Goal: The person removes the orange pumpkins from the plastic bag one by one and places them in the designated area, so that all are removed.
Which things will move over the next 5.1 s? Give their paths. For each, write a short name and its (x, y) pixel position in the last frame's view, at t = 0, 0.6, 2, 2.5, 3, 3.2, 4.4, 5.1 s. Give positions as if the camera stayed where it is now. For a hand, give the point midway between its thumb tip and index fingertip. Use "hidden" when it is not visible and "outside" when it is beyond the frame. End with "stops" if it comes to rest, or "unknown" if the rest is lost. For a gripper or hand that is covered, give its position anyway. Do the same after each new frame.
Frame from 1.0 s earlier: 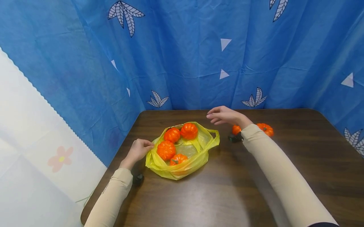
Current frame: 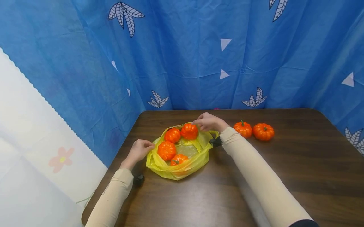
small orange pumpkin: (190, 131) (190, 132) (189, 132) (189, 131) (189, 130) (191, 129) (218, 135) (235, 139)
right hand: (196, 125) (194, 127) (193, 129) (192, 128) (192, 128) (194, 127) (223, 133) (241, 138)

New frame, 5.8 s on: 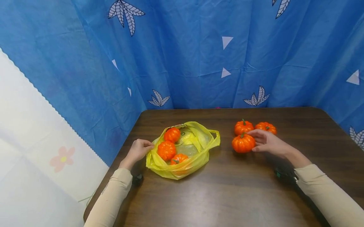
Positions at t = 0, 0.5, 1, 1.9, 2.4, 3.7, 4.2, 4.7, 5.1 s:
small orange pumpkin: (243, 143) (246, 146) (248, 147) stops
right hand: (250, 142) (253, 145) (255, 145) (257, 148) (258, 136) (194, 139) (184, 150) (182, 158) (181, 160)

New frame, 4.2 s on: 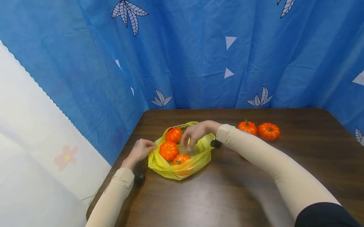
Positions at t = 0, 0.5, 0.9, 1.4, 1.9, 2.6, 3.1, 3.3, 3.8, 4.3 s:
large orange pumpkin: (182, 163) (182, 163) (181, 164) (182, 164) (182, 163) (182, 161) (182, 156) (182, 155) (185, 147) (196, 147)
right hand: (185, 150) (182, 158) (182, 160) (182, 159) (183, 159) (182, 157) (181, 152) (182, 150) (186, 141) (196, 141)

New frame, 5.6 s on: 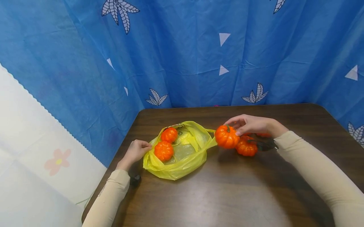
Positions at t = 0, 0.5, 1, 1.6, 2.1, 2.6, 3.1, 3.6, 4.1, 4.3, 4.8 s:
large orange pumpkin: (227, 137) (243, 136) (262, 140) (273, 145) (274, 149) stops
right hand: (229, 131) (246, 129) (266, 134) (278, 139) (280, 142) (278, 142) (278, 143) (279, 143) (280, 143) (282, 139) (271, 122)

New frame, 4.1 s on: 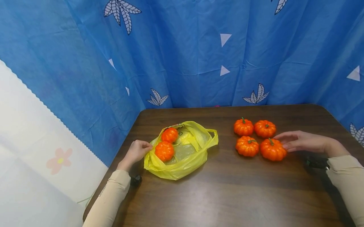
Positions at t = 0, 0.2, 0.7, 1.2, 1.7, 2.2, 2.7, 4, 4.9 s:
right hand: (282, 143) (283, 140) (272, 122) (246, 114) (217, 121) (191, 128) (174, 133) (168, 145) (168, 147)

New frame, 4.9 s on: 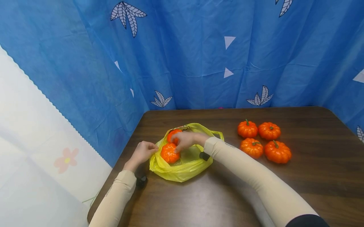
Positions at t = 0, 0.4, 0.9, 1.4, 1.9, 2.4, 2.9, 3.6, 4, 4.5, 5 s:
small orange pumpkin: (170, 153) (170, 154) (171, 154) (172, 155) (175, 155) (177, 153) (182, 152) (185, 149) (186, 147) (191, 144) (197, 144)
right hand: (172, 148) (172, 151) (173, 152) (174, 151) (176, 151) (177, 149) (180, 150) (185, 147) (187, 146) (193, 143) (200, 144)

